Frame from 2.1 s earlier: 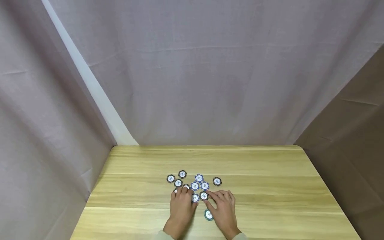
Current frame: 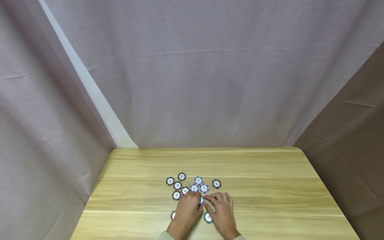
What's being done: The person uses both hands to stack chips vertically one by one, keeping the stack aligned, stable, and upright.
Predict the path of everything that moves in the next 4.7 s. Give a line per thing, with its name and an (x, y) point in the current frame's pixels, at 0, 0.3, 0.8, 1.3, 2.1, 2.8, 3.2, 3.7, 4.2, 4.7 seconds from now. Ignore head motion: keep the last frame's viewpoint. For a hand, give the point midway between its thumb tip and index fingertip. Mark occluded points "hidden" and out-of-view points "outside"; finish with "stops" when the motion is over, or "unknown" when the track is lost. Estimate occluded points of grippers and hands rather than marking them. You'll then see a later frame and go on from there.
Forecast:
blue poker chip: (194, 189) (194, 189) (194, 189) (194, 189) (194, 189) (194, 189) (193, 190) (194, 187) (197, 192) (199, 199)
left hand: (206, 199) (207, 197) (207, 198) (204, 192) (201, 187) (201, 189) (201, 189) (202, 185) (204, 191) (207, 199)

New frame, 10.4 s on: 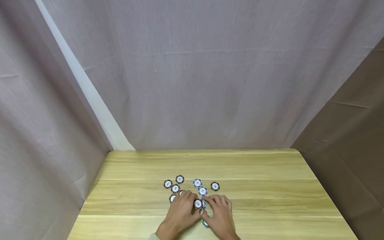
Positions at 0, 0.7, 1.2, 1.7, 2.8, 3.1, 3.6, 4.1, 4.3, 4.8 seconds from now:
brown poker chip: hidden hidden hidden hidden (174, 219) (174, 220) (174, 220) (177, 224) (178, 223) (183, 214)
left hand: (204, 203) (206, 202) (207, 202) (205, 202) (181, 218) (181, 219) (181, 219) (183, 224) (185, 222) (191, 216)

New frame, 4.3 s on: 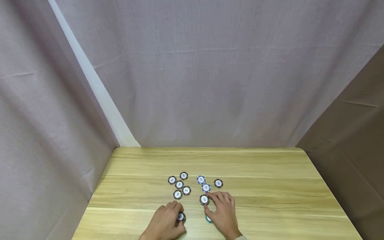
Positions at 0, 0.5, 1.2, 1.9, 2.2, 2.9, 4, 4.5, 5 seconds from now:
brown poker chip: (181, 217) (186, 210) (198, 201) (203, 198) stops
left hand: (188, 217) (194, 211) (206, 200) (210, 196) (211, 196) (211, 196) (186, 193) (184, 195) (184, 196)

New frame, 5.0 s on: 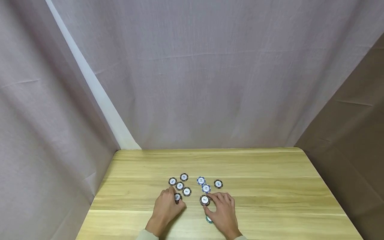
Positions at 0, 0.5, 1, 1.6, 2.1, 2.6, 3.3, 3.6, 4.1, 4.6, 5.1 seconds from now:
black poker chip: (178, 197) (177, 197) (182, 198) (196, 197) (204, 199) stops
left hand: (184, 197) (183, 198) (189, 197) (203, 197) (210, 196) (211, 198) (202, 193) (193, 190) (191, 189) (193, 190) (193, 192)

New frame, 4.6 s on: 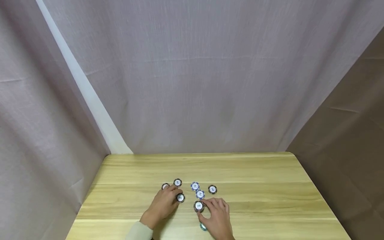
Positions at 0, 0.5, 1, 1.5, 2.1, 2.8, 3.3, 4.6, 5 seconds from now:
black poker chip: (181, 197) (181, 199) (181, 202) (180, 201) (194, 202) (198, 205) stops
left hand: (187, 196) (187, 198) (186, 201) (187, 201) (201, 201) (206, 204) (200, 198) (178, 193) (176, 193)

